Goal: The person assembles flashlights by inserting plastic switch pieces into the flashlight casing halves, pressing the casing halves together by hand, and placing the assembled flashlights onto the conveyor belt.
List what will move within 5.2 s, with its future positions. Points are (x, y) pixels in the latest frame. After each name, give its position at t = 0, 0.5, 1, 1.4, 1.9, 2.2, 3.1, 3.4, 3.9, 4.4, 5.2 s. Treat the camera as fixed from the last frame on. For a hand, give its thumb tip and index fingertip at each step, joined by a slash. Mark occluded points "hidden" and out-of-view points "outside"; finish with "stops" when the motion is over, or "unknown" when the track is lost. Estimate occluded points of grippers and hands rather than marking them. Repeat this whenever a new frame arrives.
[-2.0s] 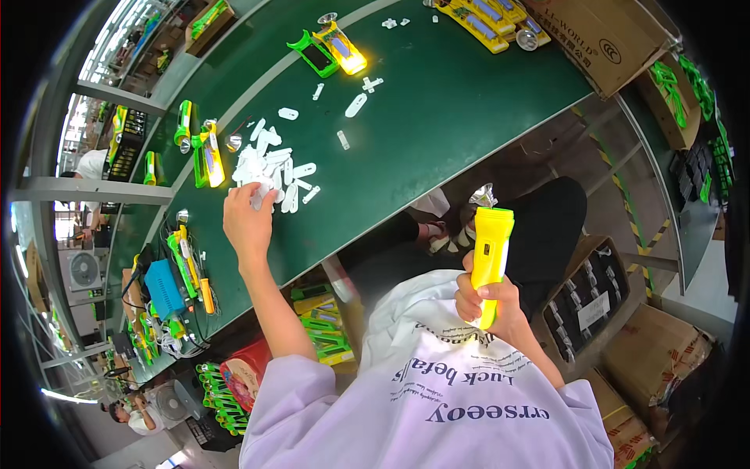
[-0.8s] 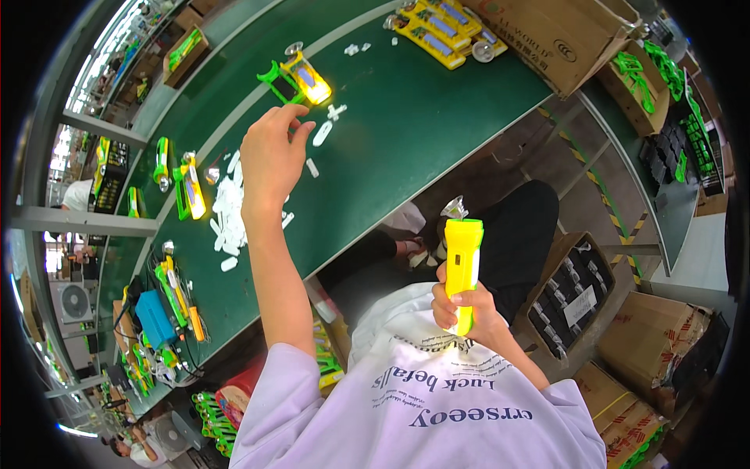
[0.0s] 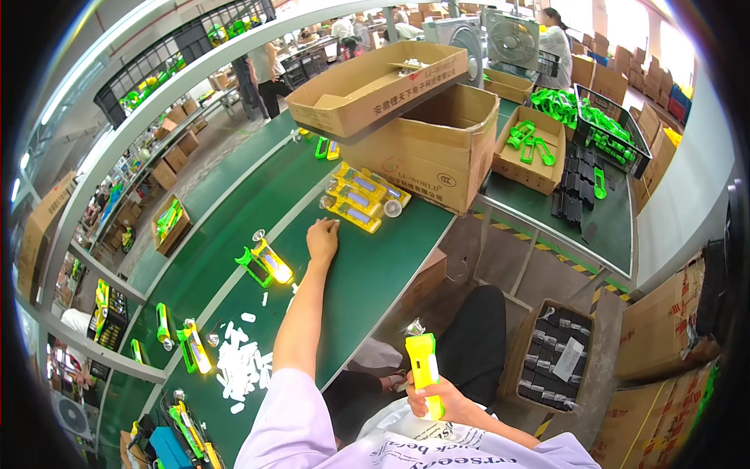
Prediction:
yellow and green flashlight: (424, 371) (414, 365) (400, 378) (405, 381) (405, 380) (405, 381) (400, 387) stops
small white switch piece: (326, 280) (345, 302) (297, 367) (313, 363) (402, 380) (401, 379) hidden hidden hidden hidden hidden
left hand: (338, 223)/(335, 220) (344, 309)/(343, 303) (299, 370)/(292, 364) (318, 363)/(308, 367) (402, 384)/(398, 379) (403, 382)/(399, 381) (391, 373)/(385, 354) (398, 379)/(387, 356) (395, 382)/(380, 362) stops
right hand: (418, 393)/(412, 382) (415, 385)/(405, 376) (398, 398)/(393, 388) (402, 401)/(397, 390) (410, 408)/(397, 399) (410, 409)/(397, 400) (392, 410)/(393, 405) stops

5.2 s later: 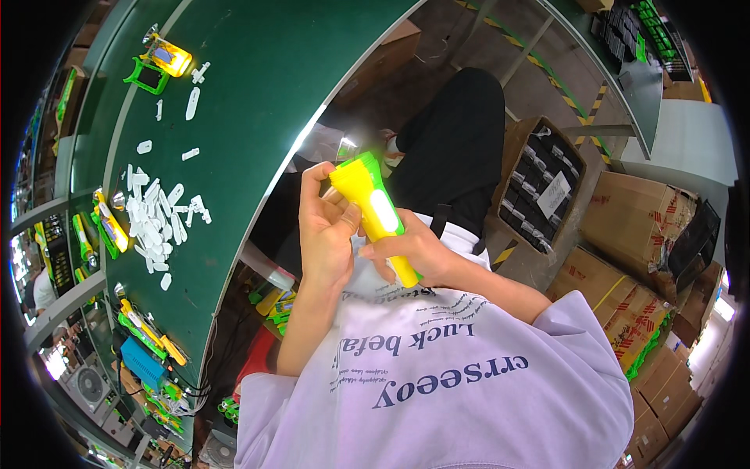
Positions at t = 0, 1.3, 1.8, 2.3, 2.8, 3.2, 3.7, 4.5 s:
yellow and green flashlight: (374, 215) (239, 137) (89, 117) (98, 114) (89, 140) stops
yellow flashlight casing half: hidden hidden hidden hidden hidden hidden outside (255, 82)
green flashlight casing half: hidden hidden hidden hidden hidden hidden outside (221, 74)
left hand: (363, 201)/(335, 166) (238, 196)/(215, 175) (99, 116)/(106, 128) (102, 120)/(88, 129) outside outside outside (305, 127)/(259, 118)
right hand: (365, 255)/(365, 235) (327, 85)/(304, 38) (326, 54)/(322, 22) (331, 65)/(322, 34) (333, 68)/(319, 43) (325, 70)/(312, 47) (321, 66)/(311, 45) (289, 78)/(265, 86)

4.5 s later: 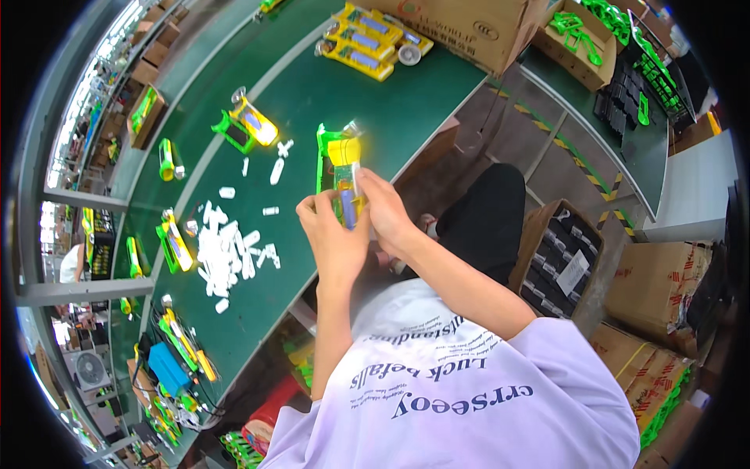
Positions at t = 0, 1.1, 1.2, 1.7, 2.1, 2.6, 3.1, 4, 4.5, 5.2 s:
yellow flashlight casing half: (347, 182) (385, 234) (387, 235) (386, 239) (393, 237) (402, 236) (423, 246) (429, 245) (426, 243) (435, 248)
green flashlight casing half: (325, 170) (349, 247) (351, 248) (366, 242) (376, 241) (386, 243) (407, 253) (424, 250) (420, 249) (437, 253)
left hand: (367, 211)/(334, 198) (365, 268)/(361, 236) (369, 267)/(364, 236) (390, 268)/(370, 236) (402, 271)/(377, 237) (404, 271)/(377, 235) (416, 274)/(402, 264) (434, 263)/(411, 259) (433, 258)/(404, 269) (234, 203)/(232, 204)
right hand: (359, 173)/(340, 175) (389, 204)/(369, 216) (392, 205)/(373, 215) (383, 216)/(373, 216) (387, 217)/(379, 214) (396, 228)/(388, 223) (417, 285)/(401, 236) (405, 276)/(416, 238) (407, 277)/(412, 236) (419, 279)/(428, 244)

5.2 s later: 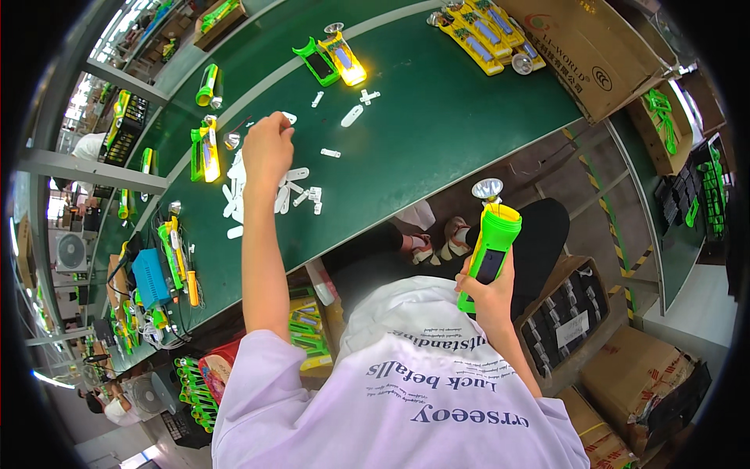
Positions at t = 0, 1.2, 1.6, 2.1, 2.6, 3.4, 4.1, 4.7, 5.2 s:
yellow flashlight casing half: (485, 254) (474, 263) (469, 265) (470, 265) (461, 262) (475, 258) (459, 259) (459, 262) (458, 276)
green flashlight casing half: (489, 260) (482, 269) (476, 269) (475, 268) (472, 267) (487, 264) (473, 264) (469, 273) (473, 279)
white oval plastic piece: hidden (273, 140) (352, 178) (373, 182) (406, 211) (475, 250) (459, 258) hidden hidden
left hand: (291, 128)/(288, 128) (271, 149)/(266, 136) (333, 178)/(351, 169) (368, 192)/(372, 169) (394, 216)/(403, 204) (466, 258)/(470, 246) (474, 260)/(466, 251) (478, 265)/(463, 241) (461, 254)/(456, 230)
right hand: (458, 278)/(479, 248) (452, 292)/(468, 255) (447, 289)/(463, 255) (446, 290)/(462, 256) (445, 292)/(458, 251) (458, 286)/(472, 243) (444, 284)/(463, 267) (438, 296)/(459, 274) (441, 303)/(442, 274)

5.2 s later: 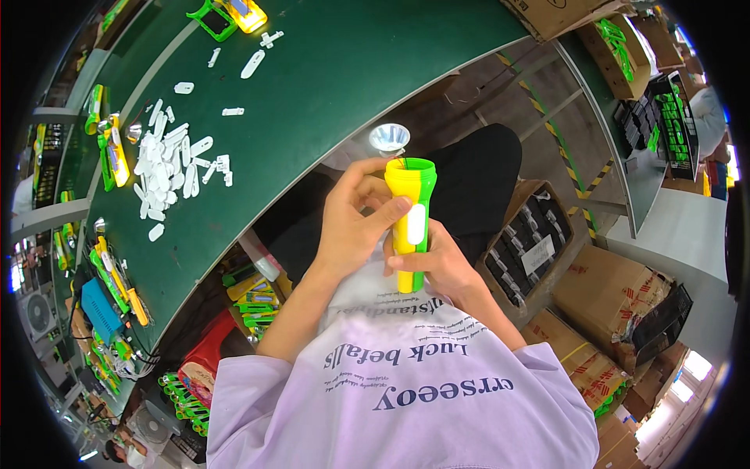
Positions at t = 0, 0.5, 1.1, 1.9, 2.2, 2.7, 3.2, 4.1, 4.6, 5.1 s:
yellow flashlight casing half: (403, 223) (426, 227) (443, 215) (436, 210) (420, 202) (384, 197) (406, 215) (400, 206) (395, 209) (398, 200)
green flashlight casing half: (422, 223) (440, 216) (456, 206) hidden hidden (399, 174) (424, 206) (409, 193) (405, 197) (410, 192)
small white switch piece: hidden hidden (158, 104) (241, 171) (259, 161) (351, 221) (393, 217) hidden hidden hidden
left hand: (402, 196)/(391, 168) (369, 190)/(370, 183) (158, 110)/(156, 107) (250, 175)/(233, 172) (264, 169)/(258, 166) (354, 217)/(351, 215) (393, 224)/(387, 218) (396, 196)/(401, 165) (391, 195)/(394, 166) (388, 174)/(404, 161)
right hand: (390, 259)/(385, 222) (420, 266)/(403, 240) (435, 252)/(419, 227) (435, 239)/(421, 218) (422, 220)/(403, 201) (377, 250)/(354, 215) (387, 268)/(360, 214) (379, 240)/(377, 218) (378, 238)/(374, 217) (376, 228)/(373, 206)

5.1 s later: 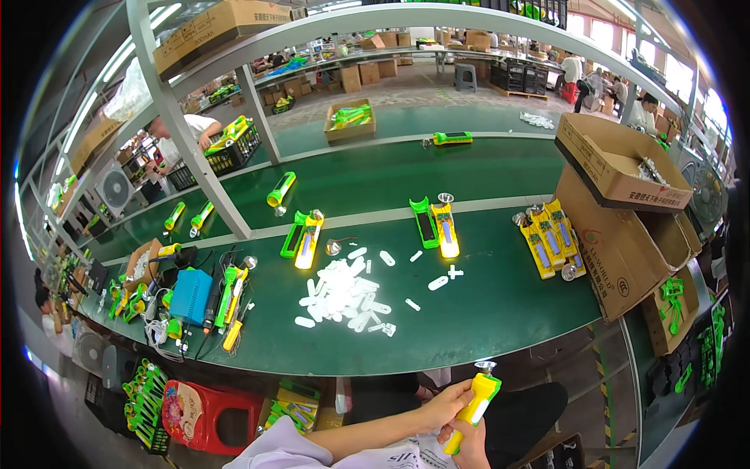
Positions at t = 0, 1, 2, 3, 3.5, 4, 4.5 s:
yellow flashlight casing half: (472, 410) (465, 404) (468, 408) (470, 388) (449, 392) (468, 380) (460, 403)
green flashlight casing half: (482, 408) (473, 402) (476, 406) (480, 378) (445, 396) (464, 369) (458, 395)
left hand: (476, 393)/(487, 389) (468, 393)/(482, 374) (473, 395)/(484, 382) (414, 376)/(406, 373) (438, 411)/(444, 369) (436, 394)/(437, 383) (432, 394)/(442, 409)
right hand: (451, 420)/(453, 408) (438, 417)/(436, 404) (453, 412)/(446, 414) (451, 418)/(457, 401) (476, 394)/(475, 382) (493, 374)/(512, 333) (471, 384)/(490, 384)

